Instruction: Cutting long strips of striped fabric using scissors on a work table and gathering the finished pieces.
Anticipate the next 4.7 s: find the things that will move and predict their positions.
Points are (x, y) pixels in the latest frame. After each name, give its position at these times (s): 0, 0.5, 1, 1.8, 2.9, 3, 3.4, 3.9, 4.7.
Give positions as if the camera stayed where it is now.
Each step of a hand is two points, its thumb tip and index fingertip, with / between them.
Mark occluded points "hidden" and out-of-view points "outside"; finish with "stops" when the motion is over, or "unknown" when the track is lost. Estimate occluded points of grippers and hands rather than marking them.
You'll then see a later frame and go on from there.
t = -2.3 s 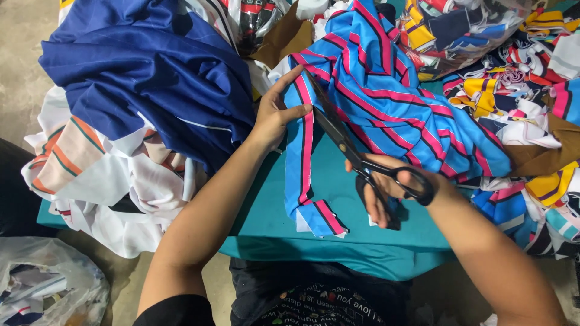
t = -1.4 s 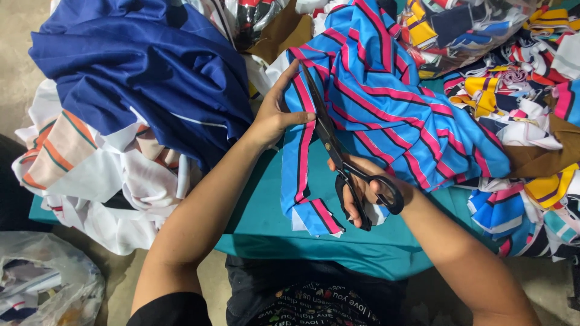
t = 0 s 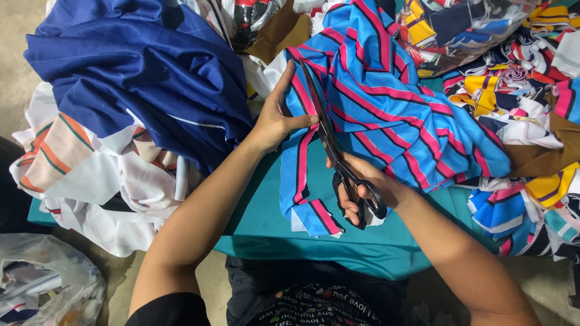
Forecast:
left hand: (317, 120)/(292, 61) (316, 119)/(292, 59) (316, 119)/(291, 59) (309, 106)/(290, 55) (312, 115)/(291, 58) (312, 114)/(291, 57) (312, 117)/(292, 58) (298, 89)/(289, 61) (310, 111)/(292, 56)
right hand: (364, 196)/(320, 163) (362, 190)/(327, 169) (351, 191)/(325, 168) (359, 194)/(325, 169) (350, 187)/(320, 165) (339, 195)/(320, 165) (346, 192)/(322, 165) (337, 169)/(318, 169) (358, 194)/(325, 166)

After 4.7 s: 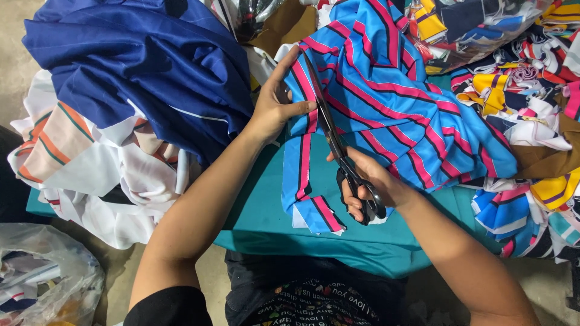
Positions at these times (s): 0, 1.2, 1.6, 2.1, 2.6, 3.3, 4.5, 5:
black tailor scissors: (332, 138) (333, 138) (332, 139) (336, 144) (406, 148) (411, 78) (418, 113) (430, 94)
left hand: (315, 105)/(298, 48) (317, 112)/(300, 49) (317, 114)/(300, 50) (279, 68)/(283, 58) (283, 76)/(290, 68) (309, 108)/(309, 90) (344, 241)/(345, 246) (321, 111)/(310, 111)
right hand: (362, 192)/(328, 163) (353, 192)/(326, 160) (340, 184)/(324, 159) (361, 197)/(335, 163) (397, 222)/(418, 158) (387, 130)/(414, 87) (408, 160)/(429, 132) (404, 143)/(444, 113)

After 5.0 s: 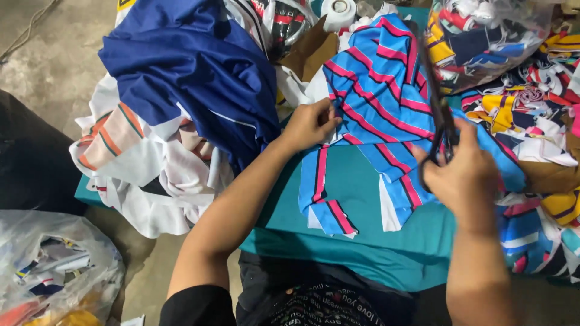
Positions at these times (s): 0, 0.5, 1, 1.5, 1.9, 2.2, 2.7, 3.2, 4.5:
black tailor scissors: (439, 109) (423, 100) (375, 102) (416, 82) (391, 87) (406, 84) (443, 82) (394, 91) (406, 87)
blue and pink striped fabric: (397, 110) (391, 115) (385, 122) (395, 134) (389, 137) (390, 139) (408, 144) (403, 151) (402, 145)
left hand: (339, 121)/(329, 121) (326, 110)/(327, 109) (312, 89)/(313, 79) (330, 108)/(324, 110) (320, 102)/(318, 85) (329, 103)/(319, 90) (327, 100)/(320, 99) (357, 95)/(363, 92) (329, 105)/(327, 94)
right hand: (415, 152)/(452, 126) (410, 143)/(438, 119) (389, 136)/(397, 109) (404, 127)/(426, 98) (390, 122)/(407, 95) (399, 121)/(417, 93) (440, 125)/(457, 97) (391, 123)/(411, 95) (402, 124)/(416, 95)

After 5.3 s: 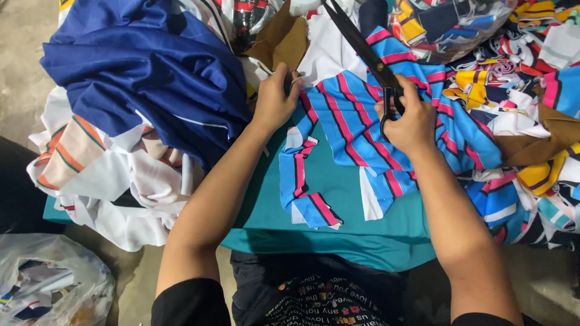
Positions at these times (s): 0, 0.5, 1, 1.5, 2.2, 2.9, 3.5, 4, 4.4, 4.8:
black tailor scissors: (381, 69) (387, 68) (382, 70) (396, 68) (374, 71) (373, 73) (388, 70) (355, 89) (379, 76) (379, 72)
left hand: (301, 81)/(295, 80) (288, 68)/(283, 73) (281, 61)/(279, 67) (312, 101)/(307, 93) (295, 118)/(287, 114) (302, 98)/(305, 96) (321, 125)/(333, 106) (310, 106)/(324, 98) (306, 115)/(321, 92) (299, 97)/(312, 85)
right hand: (382, 108)/(392, 78) (384, 101)/(397, 73) (372, 106)/(393, 74) (381, 103)/(410, 65) (372, 113)/(385, 78) (363, 110)/(380, 76) (375, 102)/(394, 76) (359, 121)/(367, 94) (369, 113)/(388, 86) (365, 122)/(365, 98)

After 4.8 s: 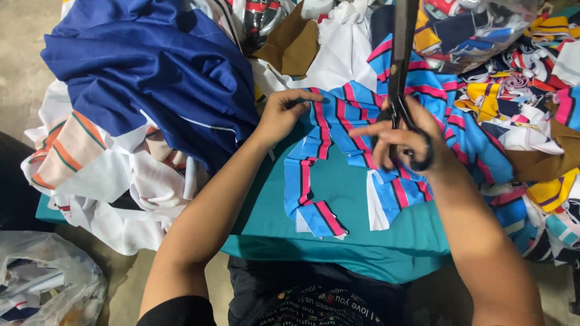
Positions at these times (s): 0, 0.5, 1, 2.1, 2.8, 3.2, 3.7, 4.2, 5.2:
black tailor scissors: (397, 81) (364, 165) (358, 180) (335, 168) (334, 169) (333, 166) stops
left hand: (309, 103)/(324, 91) (318, 112)/(326, 100) (319, 111)/(326, 94) (327, 127)/(318, 72) (320, 111)/(317, 69) (321, 122)/(315, 69) (320, 116)/(315, 68) (319, 115)/(312, 69) (304, 82)/(308, 94)
right hand: (381, 132)/(381, 107) (397, 208)/(367, 181) (394, 223)/(358, 198) (338, 203)/(331, 174) (337, 207)/(330, 179) (331, 207)/(327, 178) (328, 205)/(327, 178) stops

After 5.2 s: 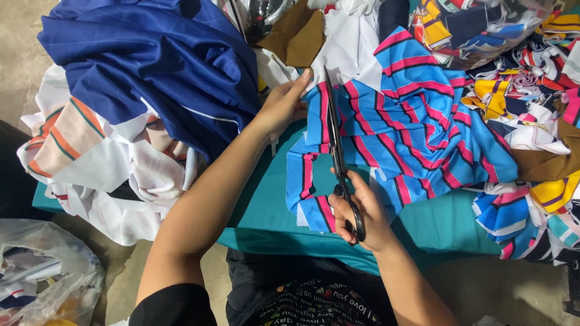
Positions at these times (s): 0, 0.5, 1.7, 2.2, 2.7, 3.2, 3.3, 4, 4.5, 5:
black tailor scissors: (337, 158) (334, 154) (331, 150) (315, 118) (316, 121) (316, 121) (316, 120) (315, 121) stops
left hand: (310, 74)/(313, 86) (314, 75)/(316, 105) (308, 72)/(312, 82) (295, 70)/(302, 69) (296, 72)/(301, 70) (295, 71)/(301, 74) (295, 72)/(301, 75) (296, 74)/(302, 75) (296, 73)/(299, 71) (299, 66)/(295, 68)
right hand: (331, 198)/(330, 172) (340, 209)/(334, 164) (346, 190)/(319, 168) (331, 158)/(308, 142) (325, 158)/(308, 145) (323, 160)/(308, 146) (322, 160)/(309, 146) (320, 162)/(309, 147) (314, 165)/(307, 145) (314, 172)/(305, 146)

